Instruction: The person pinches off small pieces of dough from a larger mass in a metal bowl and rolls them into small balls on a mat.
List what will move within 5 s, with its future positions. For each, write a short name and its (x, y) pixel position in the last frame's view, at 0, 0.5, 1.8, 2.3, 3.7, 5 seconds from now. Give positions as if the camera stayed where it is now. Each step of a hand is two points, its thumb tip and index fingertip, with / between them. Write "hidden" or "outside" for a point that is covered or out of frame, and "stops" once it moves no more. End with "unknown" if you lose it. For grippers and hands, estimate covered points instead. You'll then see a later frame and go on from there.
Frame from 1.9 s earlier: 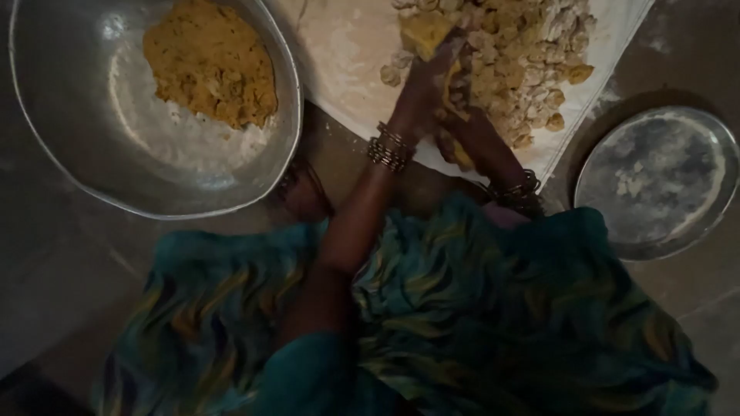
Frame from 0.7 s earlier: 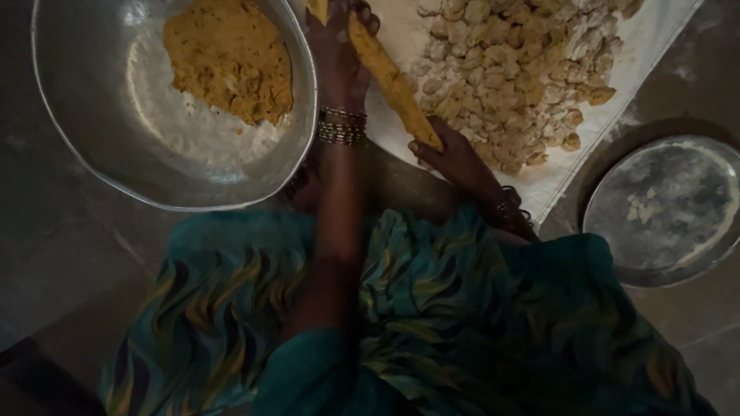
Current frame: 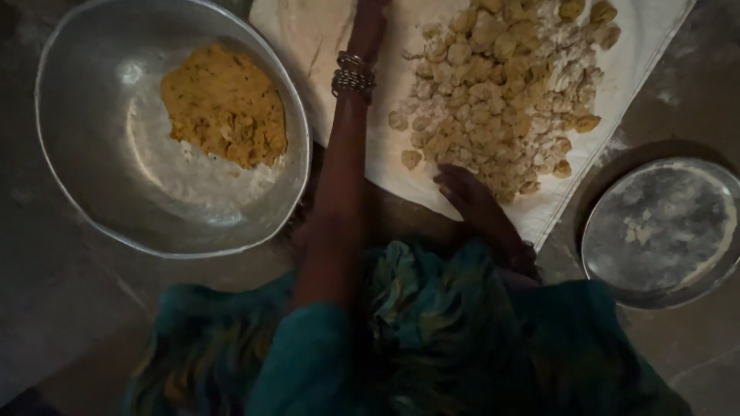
long yellow dough roll: (389, 58) outside hidden hidden (491, 147) (497, 177)
left hand: (377, 3)/outside outside (413, 4)/outside (390, 77)/(401, 60) (470, 142)/(471, 111) (485, 185)/(493, 153)
right hand: (444, 191)/(440, 173) (472, 187)/(471, 166) (493, 165)/(491, 149) (454, 148)/(476, 103) (482, 179)/(501, 153) (520, 167)/(518, 147)

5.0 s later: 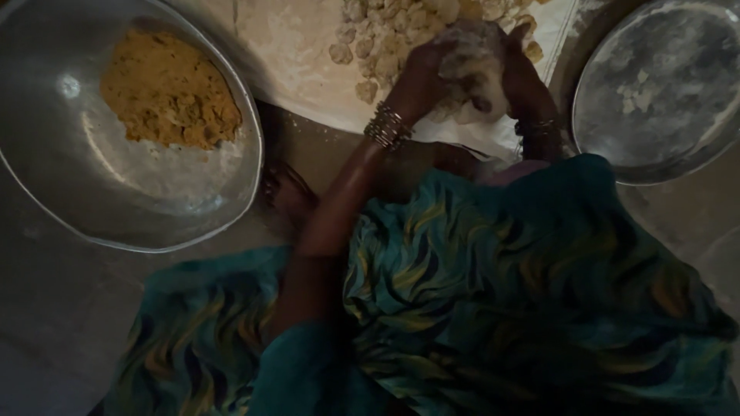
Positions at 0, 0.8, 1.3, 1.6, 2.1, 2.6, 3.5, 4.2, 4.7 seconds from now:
long yellow dough roll: (476, 69) (442, 60) (410, 49) (466, 77) (442, 65) (432, 72) (448, 58) (429, 64) (389, 69)
left hand: (464, 83)/(462, 42) (447, 77)/(444, 46) (424, 72)/(399, 22) (459, 83)/(454, 43) (449, 78)/(434, 47) (440, 83)/(428, 49) (442, 72)/(423, 31) (433, 78)/(421, 47) (402, 88)/(387, 55)
right hand: (501, 48)/(496, 23) (466, 78)/(466, 57) (497, 45)/(506, 24) (477, 60)/(489, 19) (449, 83)/(462, 52) (453, 87)/(454, 70) (445, 67)/(460, 41) (445, 75)/(446, 56) (484, 63)/(492, 46)

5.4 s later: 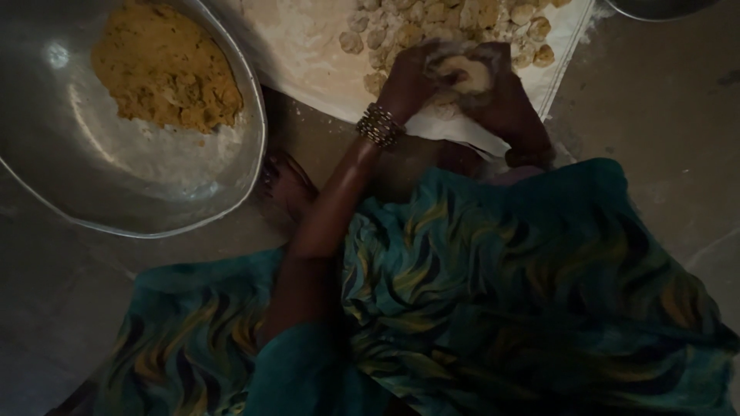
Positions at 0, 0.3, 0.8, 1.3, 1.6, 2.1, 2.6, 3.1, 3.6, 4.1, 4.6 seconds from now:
long yellow dough roll: (464, 73) (462, 66) (418, 63) (473, 61) (465, 61) (442, 66) (471, 62) (458, 67) hidden hidden hidden
left hand: (457, 85)/(443, 40) (459, 82)/(447, 40) (428, 81)/(412, 39) (462, 78)/(446, 29) (468, 79)/(454, 35) (447, 79)/(425, 42) (455, 84)/(444, 39) (460, 85)/(445, 38) (414, 59)/(396, 18) (404, 53)/(391, 11) (483, 134)/(479, 50)
right hand: (453, 94)/(474, 47) (465, 72)/(475, 49) (525, 53)/(538, 36) (468, 75)/(490, 49) (465, 75)/(483, 49) (475, 85)/(466, 68) (485, 86)/(501, 27) (466, 80)/(483, 58) (582, 64)/(574, 59) (522, 90)/(516, 84) (609, 36)/(565, 50)

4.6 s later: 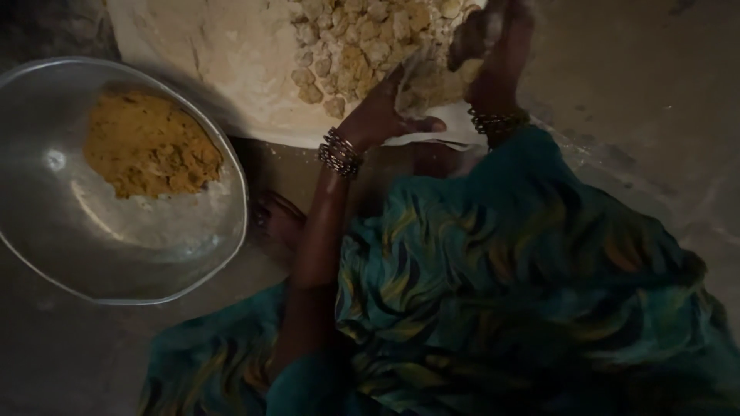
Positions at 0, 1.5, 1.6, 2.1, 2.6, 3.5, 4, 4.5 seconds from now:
short floured dough roll: hidden (350, 49) (378, 41) (396, 69) (390, 76) (421, 67) (418, 73) (442, 77)
left hand: (435, 133)/(410, 59) (346, 62)/(321, 30) (349, 57)/(331, 19) (391, 80)/(377, 46) (406, 85)/(390, 60) (417, 80)/(405, 44) (414, 95)/(386, 56) (431, 88)/(424, 55)
right hand: (517, 14)/(482, 37) (372, 98)/(367, 57) (383, 81)/(387, 46) (390, 85)/(403, 48) (415, 78)/(410, 69) (419, 79)/(427, 51) (436, 67)/(433, 57) (451, 61)/(438, 51)

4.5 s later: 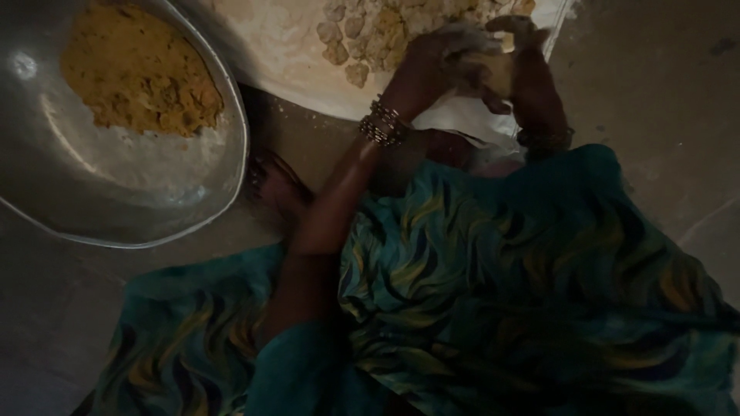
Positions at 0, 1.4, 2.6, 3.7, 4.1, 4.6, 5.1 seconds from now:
short floured dough roll: (490, 67) (472, 56) hidden hidden hidden hidden hidden
left hand: (473, 76)/(475, 38) (463, 57)/(458, 20) (452, 11)/outside (170, 96)/(160, 96) (79, 30)/(64, 27) (112, 70)/(86, 66) (133, 107)/(83, 101)
right hand: (508, 51)/(497, 37) (480, 66)/(493, 36) (464, 23)/(445, 6) (205, 42)/outside (217, 49)/outside (162, 20)/outside (127, 79)/(72, 78)

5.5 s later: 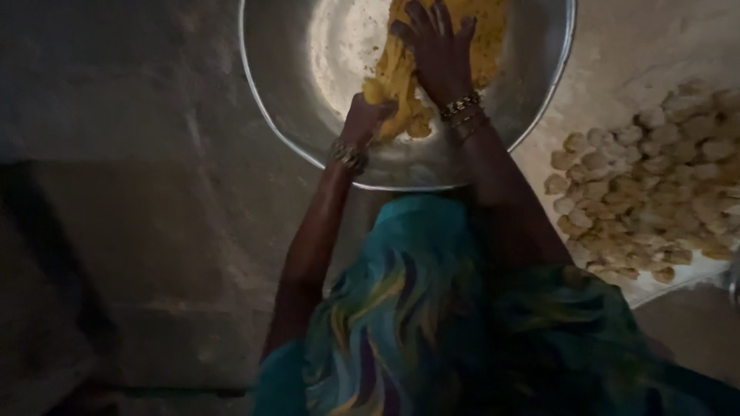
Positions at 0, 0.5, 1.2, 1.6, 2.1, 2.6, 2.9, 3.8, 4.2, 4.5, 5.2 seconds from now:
yellow dough chunk: (387, 98) (386, 146) (444, 127) (460, 121) (634, 121) outside outside outside (705, 361) (676, 292) (684, 279)
left hand: (396, 106)/(395, 100) (376, 164)/(387, 143) (441, 135)/(445, 105) (463, 128)/(468, 99) (564, 123)/(574, 112) unknown
right hand: (424, 54)/(403, 26) (482, 100)/(471, 82) (561, 156)/(562, 131) (570, 159)/(565, 136) (585, 155)/(626, 106) outside outside (698, 382)/(732, 375) (663, 367)/(680, 318) (632, 351)/(690, 300) (609, 328)/(633, 284)

